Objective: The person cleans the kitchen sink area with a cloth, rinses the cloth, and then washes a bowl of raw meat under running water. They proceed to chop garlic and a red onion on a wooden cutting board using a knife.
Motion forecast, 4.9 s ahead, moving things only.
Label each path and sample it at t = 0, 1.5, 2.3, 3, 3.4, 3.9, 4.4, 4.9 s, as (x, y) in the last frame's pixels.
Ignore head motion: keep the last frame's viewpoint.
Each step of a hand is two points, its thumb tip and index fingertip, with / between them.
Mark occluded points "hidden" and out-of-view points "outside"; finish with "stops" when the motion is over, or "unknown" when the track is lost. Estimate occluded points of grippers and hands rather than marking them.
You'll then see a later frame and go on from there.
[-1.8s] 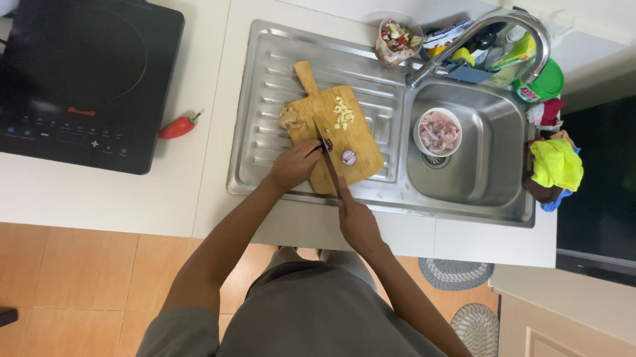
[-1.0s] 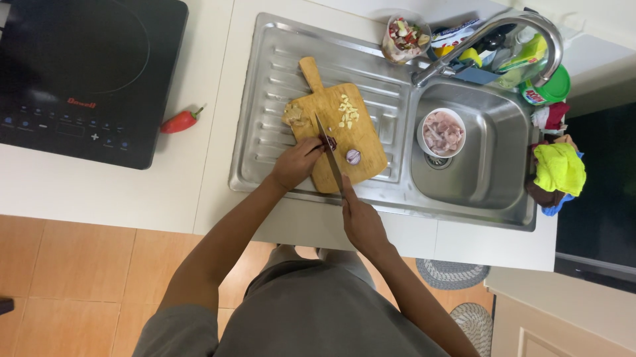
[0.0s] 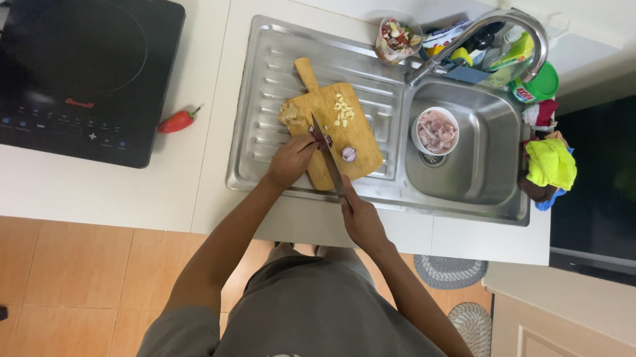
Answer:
large steel kitchen knife: (337, 179) (336, 177) (341, 174) (331, 165) (315, 181) (296, 190) (291, 187) (283, 186)
red onion half: (322, 140) (323, 140) (318, 140) (305, 127) (305, 127) (317, 130) (315, 134) (305, 123)
left hand: (312, 152)/(317, 145) (313, 146)/(313, 134) (312, 145)/(312, 133) (334, 163)/(332, 172) (316, 170)/(322, 175) (296, 179)/(302, 185) (288, 176)/(297, 181) (280, 175)/(288, 181)
right hand: (343, 202)/(347, 172) (343, 202)/(345, 172) (344, 197)/(348, 167) (334, 201)/(337, 173) (322, 158)/(325, 149) (316, 124)/(322, 122) (321, 145)/(326, 130) (313, 130)/(314, 115)

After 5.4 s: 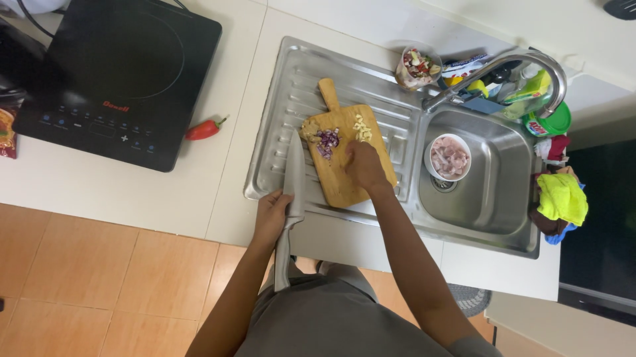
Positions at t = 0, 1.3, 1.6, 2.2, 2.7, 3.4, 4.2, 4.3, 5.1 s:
large steel kitchen knife: (293, 203) (336, 180) (402, 213) (397, 212) (400, 213) (389, 208) stops
left hand: (291, 194)/(300, 199) (334, 176)/(336, 177) (380, 191)/(382, 182) (355, 183)/(358, 162) (362, 188)/(363, 172) (358, 187)/(361, 175) (355, 188)/(358, 177) stops
right hand: (346, 167)/(349, 153) (351, 189)/(357, 171) (390, 223)/(403, 204) (406, 240)/(403, 228) (409, 236)/(408, 205) (401, 232)/(398, 200) (397, 226)/(395, 196) stops

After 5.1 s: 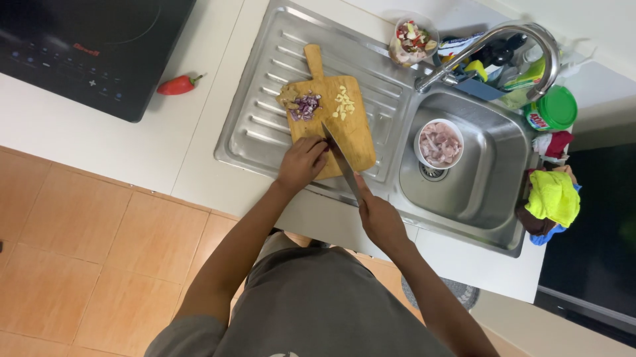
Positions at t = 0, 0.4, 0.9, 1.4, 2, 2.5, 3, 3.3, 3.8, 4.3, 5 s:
large steel kitchen knife: (351, 180) (346, 177) (347, 180) (340, 175) (345, 181) (341, 173) (345, 180) (340, 177) (336, 175) (342, 176) (346, 185)
right hand: (359, 204)/(359, 173) (353, 202)/(354, 170) (353, 205)/(356, 172) (350, 203)/(350, 171) (354, 205)/(353, 173) (352, 202)/(348, 168) (352, 206)/(352, 173) (349, 204)/(348, 173) (346, 201)/(346, 169) (351, 201)/(350, 168) (356, 209)/(355, 176)

